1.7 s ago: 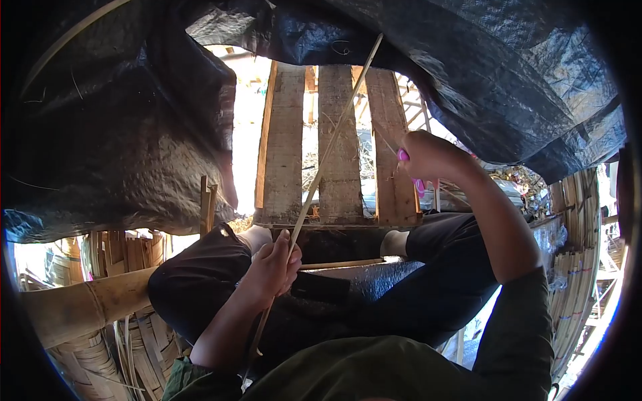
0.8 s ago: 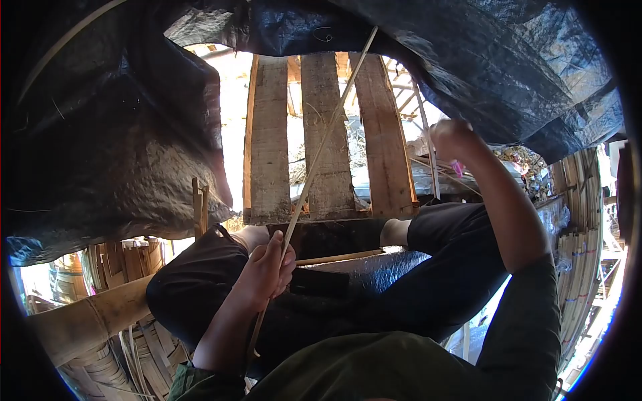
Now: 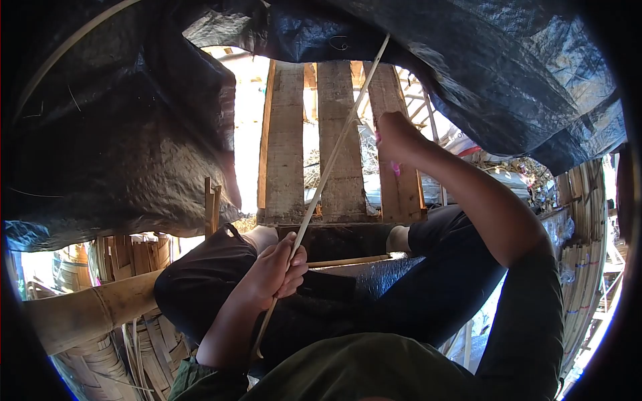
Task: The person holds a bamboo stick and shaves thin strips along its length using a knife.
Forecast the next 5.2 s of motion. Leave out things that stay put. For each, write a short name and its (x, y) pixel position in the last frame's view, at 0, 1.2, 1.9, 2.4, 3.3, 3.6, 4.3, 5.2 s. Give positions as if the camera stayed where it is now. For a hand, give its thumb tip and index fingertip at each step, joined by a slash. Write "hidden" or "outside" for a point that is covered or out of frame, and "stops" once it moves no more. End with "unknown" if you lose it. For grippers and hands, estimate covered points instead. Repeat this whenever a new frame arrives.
long thin bamboo stick: (312, 207) (323, 214) (301, 214) (288, 205) (303, 212) (301, 207) (309, 206) (310, 221)
knife with pink handle: (379, 138) (408, 142) (403, 138) (386, 125) (315, 166) (320, 130) (343, 118) (325, 191)
left hand: (292, 234)/(295, 264) (301, 240)/(303, 269) (290, 218)/(296, 246) (276, 210)/(284, 237) (297, 216)/(302, 243) (291, 216)/(299, 243) (300, 221)/(308, 242) (300, 219)/(313, 244)
right hand: (375, 142)/(388, 141) (415, 148)/(424, 150) (419, 145)/(421, 137) (401, 134)/(401, 124) (320, 166)/(314, 163) (325, 132)/(320, 132) (347, 126)/(350, 124) (321, 194)/(343, 210)

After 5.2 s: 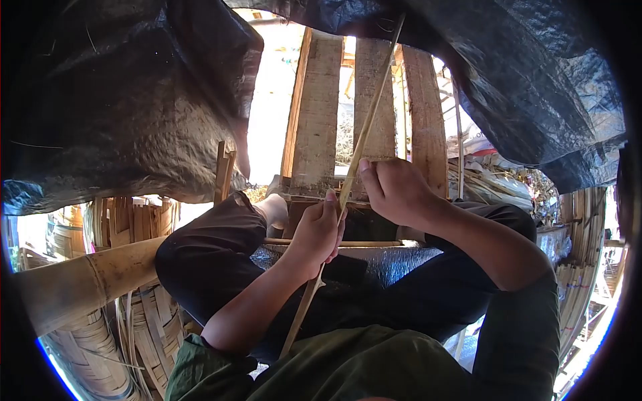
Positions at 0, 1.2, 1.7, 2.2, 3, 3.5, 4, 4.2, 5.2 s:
long thin bamboo stick: (344, 195) (340, 187) (337, 193) (328, 187) (333, 181) (335, 186) (335, 183) (337, 175) (334, 190)
knife with pink handle: (365, 165) (374, 125) (369, 160) (339, 180) (332, 193) (361, 136) (364, 148) (342, 183) (367, 129)
left hand: (333, 192)/(344, 221) (328, 194)/(338, 223) (323, 199)/(332, 226) (315, 192)/(324, 220) (318, 199)/(324, 224) (318, 201)/(324, 230) (319, 201)/(324, 230) (317, 198)/(324, 230) (320, 207)/(324, 231)
right hand: (362, 168)/(380, 188) (362, 143)/(378, 153) (370, 170)/(380, 173) (336, 172)/(359, 197) (333, 195)/(354, 194) (362, 141)/(381, 151) (359, 145)/(378, 161) (342, 184)/(364, 189) (367, 136)/(388, 153)

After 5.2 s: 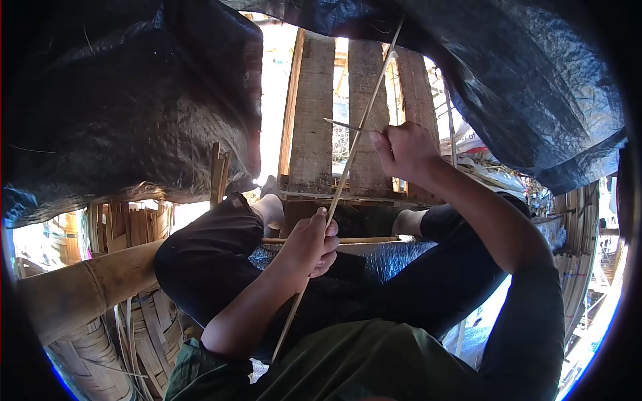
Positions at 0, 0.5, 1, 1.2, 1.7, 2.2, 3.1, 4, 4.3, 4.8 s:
long thin bamboo stick: (338, 192) (339, 190) (335, 189) (332, 193) (328, 193) (320, 194) (328, 199) (333, 186) (331, 186) (327, 191)
knife with pink handle: (369, 132) (363, 130) (362, 124) (334, 183) (352, 142) (333, 156) (346, 138) (348, 163) (345, 157) (334, 175)
left hand: (324, 210)/(329, 234) (325, 211)/(328, 233) (322, 213)/(323, 232) (319, 212)/(321, 231) (317, 216)/(317, 233) (314, 207)/(313, 223) (320, 217)/(320, 229) (317, 198)/(323, 226) stops
right hand: (370, 139)/(390, 155) (366, 135)/(388, 156) (364, 126)/(385, 150) (338, 178)/(367, 195) (353, 142)/(376, 168) (332, 157)/(363, 169) (346, 140)/(378, 159) (345, 164)/(374, 177) (347, 157)/(375, 176) (337, 175)/(365, 180)

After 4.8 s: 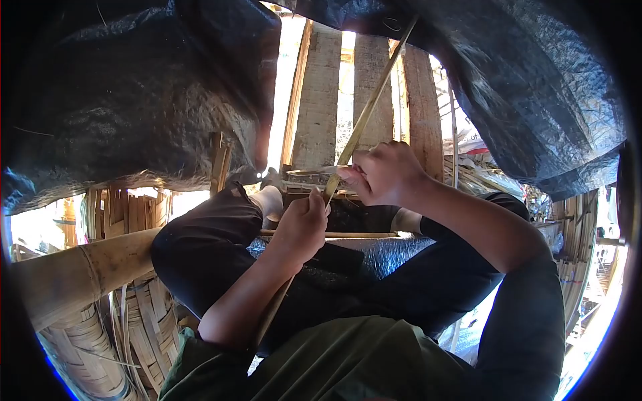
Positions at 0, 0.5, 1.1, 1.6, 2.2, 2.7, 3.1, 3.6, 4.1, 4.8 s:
long thin bamboo stick: (332, 185) (330, 194) (333, 186) (330, 186) (333, 187) (338, 183) (340, 179) (339, 166) (346, 158) (344, 181)
knife with pink handle: (340, 170) (382, 115) (358, 161) (373, 127) (368, 138) (382, 104) (368, 105) (368, 97) (364, 99) (377, 121)
left hand: (318, 192)/(324, 221) (319, 194)/(325, 225) (321, 192)/(325, 224) (315, 195)/(320, 222) (319, 198)/(324, 225) (324, 197)/(326, 223) (327, 192)/(328, 220) (332, 170)/(327, 214) (342, 163)/(352, 187) (333, 183)/(339, 215)
right hand: (343, 170)/(370, 177) (371, 131)/(392, 144) (362, 154)/(380, 178) (378, 118)/(390, 141) (367, 129)/(386, 150) (383, 95)/(398, 118) (359, 120)/(383, 127) (359, 116)/(377, 128) (357, 117)/(374, 123) (371, 130)/(392, 139)

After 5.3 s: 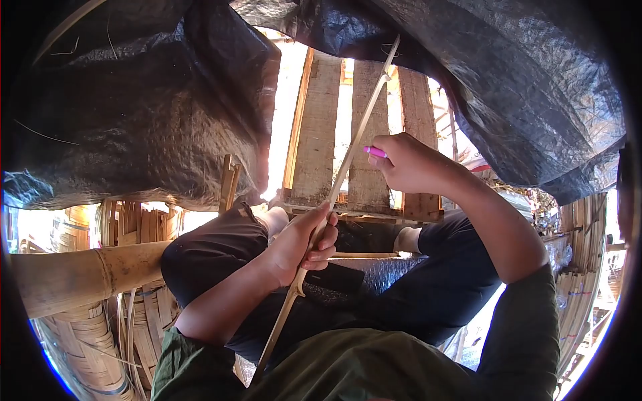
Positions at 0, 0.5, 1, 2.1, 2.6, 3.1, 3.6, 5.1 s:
knife with pink handle: (369, 150) (355, 172) (341, 203) (341, 189) (342, 183) (380, 128) (391, 113) (346, 173)
left hand: (324, 200)/(335, 228) (327, 205)/(336, 229) (319, 207)/(321, 230) (319, 207)/(321, 233) (319, 205)/(323, 233) (318, 209)/(324, 244) (322, 209)/(325, 239) (330, 197)/(329, 225)
right hand: (373, 162)/(384, 163) (359, 172)/(378, 197) (351, 187)/(370, 207) (350, 178)/(369, 197) (350, 172)/(371, 187) (380, 123)/(391, 143) (389, 103)/(404, 125) (353, 177)/(364, 181)

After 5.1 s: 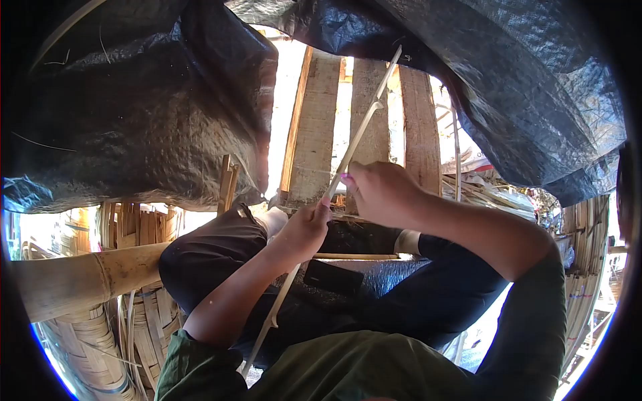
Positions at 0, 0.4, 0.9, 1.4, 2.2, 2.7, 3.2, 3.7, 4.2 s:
knife with pink handle: (343, 176) (342, 180) (346, 175) (360, 147) (347, 169) (359, 152) (347, 170) (371, 131) (345, 170)
right hand: (350, 180)/(361, 185) (349, 185)/(364, 185) (357, 179)/(367, 175) (365, 156)/(375, 153) (349, 168)/(362, 173) (354, 161)/(367, 159) (357, 155)/(367, 161) (374, 136)/(382, 141) (352, 162)/(368, 168)

